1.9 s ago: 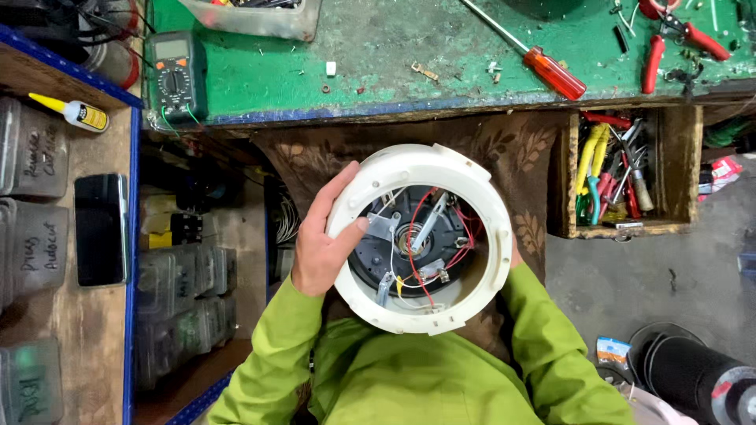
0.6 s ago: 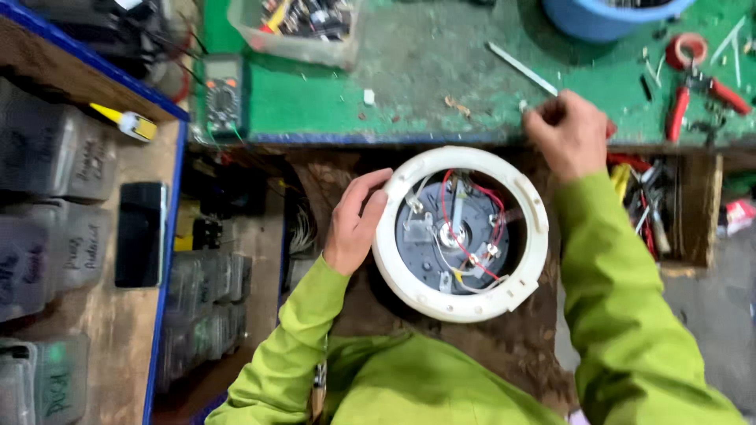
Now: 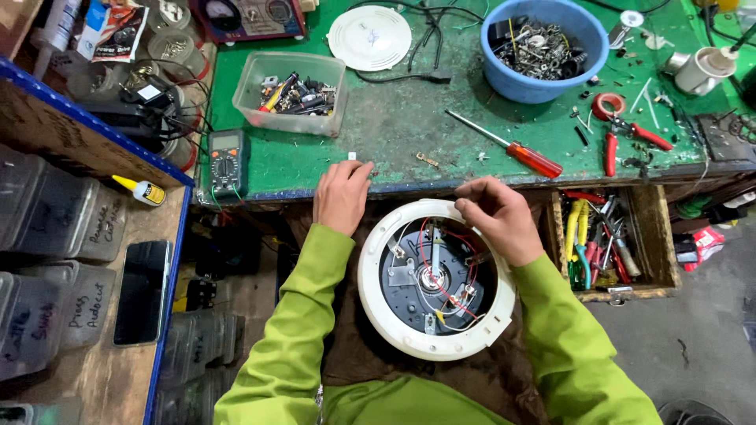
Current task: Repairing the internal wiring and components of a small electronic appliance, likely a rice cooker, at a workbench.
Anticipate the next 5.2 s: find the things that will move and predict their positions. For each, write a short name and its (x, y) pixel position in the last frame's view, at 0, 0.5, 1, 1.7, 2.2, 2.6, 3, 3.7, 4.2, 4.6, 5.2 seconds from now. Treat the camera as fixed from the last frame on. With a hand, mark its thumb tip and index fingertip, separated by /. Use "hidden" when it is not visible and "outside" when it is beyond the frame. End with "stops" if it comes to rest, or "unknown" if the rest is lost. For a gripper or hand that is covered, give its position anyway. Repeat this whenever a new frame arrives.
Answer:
left hand: (368, 183)/(372, 167) (402, 211)/(411, 202) (415, 226)/(415, 226) (418, 227)/(424, 217) (440, 232)/(442, 214) (440, 237)/(439, 207) (431, 237)/(439, 206) (436, 238)/(436, 208) (436, 239)/(436, 207) (433, 237)/(436, 210) (430, 223)/(432, 204)
right hand: (459, 204)/(458, 188) (468, 202)/(467, 189) (481, 207)/(489, 204) (465, 237)/(468, 230) (463, 235)/(469, 221) (504, 251)/(511, 237) (519, 235)/(527, 218) (459, 215)/(462, 201) (474, 210)/(473, 203) (490, 167)/(494, 157) (484, 153)/(494, 155)

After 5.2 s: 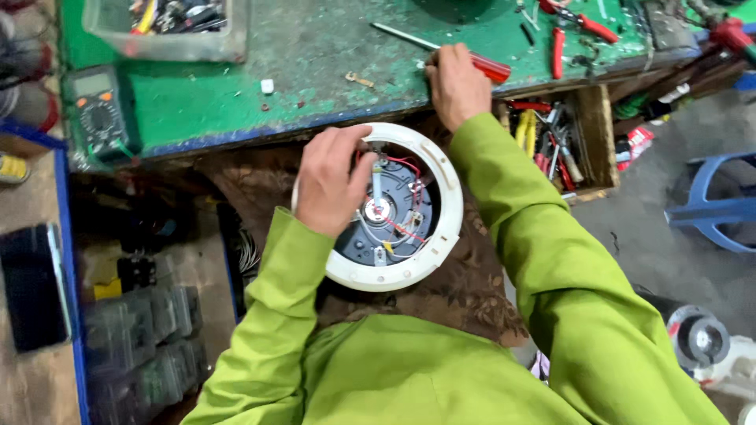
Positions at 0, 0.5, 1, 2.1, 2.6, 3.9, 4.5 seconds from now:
left hand: (371, 154)/(370, 131) (396, 86)/(405, 55) (409, 80)/(417, 67) (407, 78)/(410, 67) (407, 79)/(410, 74) (400, 74)/(403, 68) (407, 73)/(406, 70)
right hand: (426, 65)/(438, 66) (422, 73)/(431, 72) (424, 77)/(432, 71) (417, 84)/(425, 70) (421, 83)/(426, 70) stops

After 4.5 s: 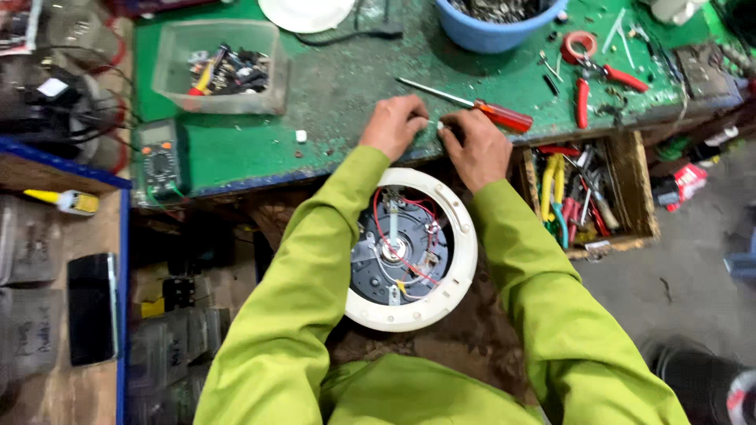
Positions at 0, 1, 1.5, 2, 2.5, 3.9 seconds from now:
round white cooker body with wiring: (398, 249) (398, 261) (388, 304) (396, 302) (395, 286) (398, 285)
left hand: (426, 121)/(426, 117) (360, 203)/(365, 191) (337, 264)/(337, 256) (373, 281)/(369, 270) (373, 256)/(377, 244) (295, 157)/(293, 148)
right hand: (442, 132)/(445, 121) (425, 149)/(422, 135) (395, 248)/(390, 227) (387, 283)/(375, 270) (379, 257)/(377, 254) (409, 214)/(408, 208)

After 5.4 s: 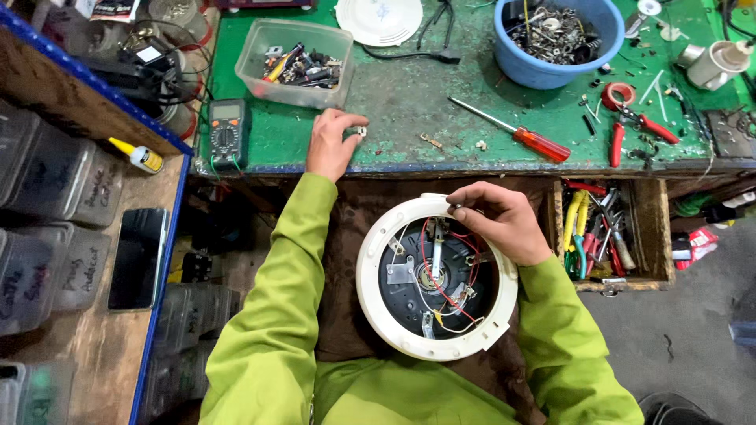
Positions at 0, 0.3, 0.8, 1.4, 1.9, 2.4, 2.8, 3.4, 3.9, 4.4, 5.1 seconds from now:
round white cooker body with wiring: (436, 277) (439, 278) (439, 279) (442, 289) (444, 227) stops
clear plastic box of small parts: (294, 65) (293, 66) (301, 70) (339, 138) (426, 178) (441, 193) (431, 215) (396, 309) (386, 318) (397, 309) (433, 315)
yellow marker with red cap: (281, 66) (281, 66) (287, 68) (316, 130) (387, 154) (403, 171) (387, 187) (368, 255) (367, 268) (379, 265) (406, 290)
thick black marker: hidden hidden hidden (340, 155) (415, 183) (426, 200) (410, 221) (385, 292) (385, 304) (395, 300) (400, 306)
thin black pen: hidden hidden hidden hidden (422, 195) (435, 209) (425, 234) (403, 314) (400, 324) (409, 322) (403, 329)
left hand: (359, 138)/(365, 122) (330, 112)/(319, 86) (321, 109)/(314, 100) (358, 187)/(348, 178) (424, 229)/(418, 219) (440, 246)/(433, 238) (419, 277)/(419, 281) (387, 352)/(391, 350) (381, 362)/(385, 363) (391, 360)/(396, 358) (412, 364)/(414, 361)
right hand: (452, 215)/(450, 200) (456, 215)/(452, 198) (457, 214)/(454, 199) (462, 217)/(458, 208) (513, 196)/(488, 171) (521, 184)/(490, 163) (545, 181)/(487, 164) (505, 178)/(476, 164) (490, 164)/(484, 159) (473, 272)/(462, 274) (441, 343)/(425, 294)

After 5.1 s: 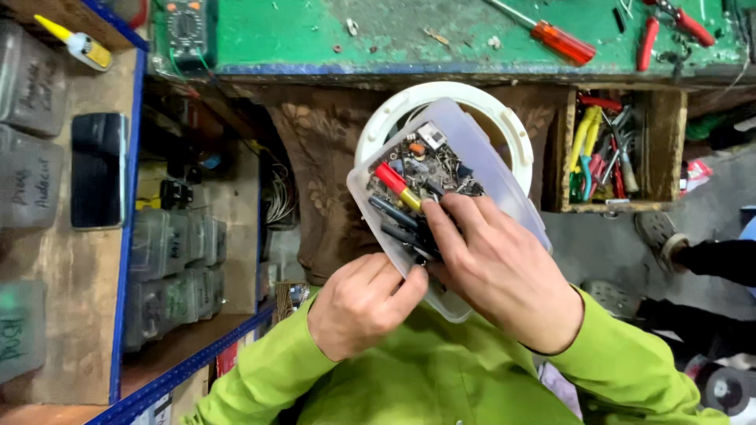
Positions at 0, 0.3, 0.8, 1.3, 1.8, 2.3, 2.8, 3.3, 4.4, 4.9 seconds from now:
yellow marker with red cap: (408, 195) (415, 198) (415, 229) (410, 229) (415, 236) (416, 234) (422, 236) (443, 156) (437, 156) (443, 158)
thick black marker: (399, 216) (402, 214) (412, 241) (415, 247) (441, 244) (441, 242) (447, 244) (428, 162) (401, 175) (423, 178)
thin black pen: (404, 238) (412, 245) (424, 256) (436, 266) (430, 261) (432, 259) (430, 259) (414, 231) (394, 209) (414, 203)
right hand: (443, 255)/(428, 201) (451, 241)/(439, 212) (460, 273)/(446, 252) (406, 207)/(413, 149) (503, 297)/(488, 271) (552, 296)/(543, 285) (469, 282)/(482, 270) (482, 187)/(480, 191) (427, 223)/(441, 207) (498, 269)/(500, 265)

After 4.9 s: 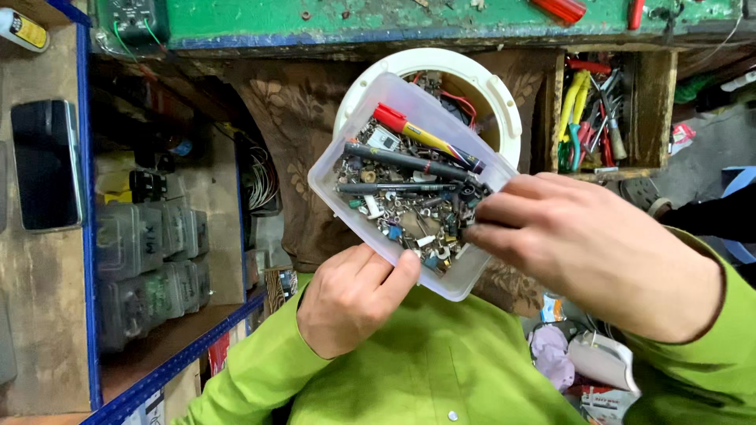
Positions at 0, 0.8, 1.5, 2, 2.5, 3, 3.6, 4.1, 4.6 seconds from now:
clear plastic box of small parts: (416, 187) (424, 187) (422, 203) (426, 208) (425, 218) stops
yellow marker with red cap: (425, 137) (424, 138) (429, 153) (436, 156) (428, 165) (432, 166) (429, 164) stops
thick black marker: (404, 161) (406, 160) (382, 180) (415, 174) (431, 182) (446, 178) (451, 177) (407, 182) (408, 182)
thin black pen: (396, 188) (382, 180) (359, 204) hidden hidden hidden hidden (392, 203) (391, 206)
left hand: (407, 258)/(409, 256) (416, 262)/(418, 255) (482, 217)/(486, 217) (447, 236)/(462, 230) (408, 248)/(423, 255) (407, 228)/(427, 226) (438, 218)/(434, 222) (338, 194)/(334, 124) (325, 237)/(332, 162)
right hand: (488, 254)/(489, 249) (493, 192)/(497, 147) (508, 178)/(497, 158) (506, 187)/(497, 162) (500, 193)/(492, 168) (505, 187)/(495, 168) (505, 192)/(496, 173) (505, 187)/(497, 168) (507, 186)/(502, 169)

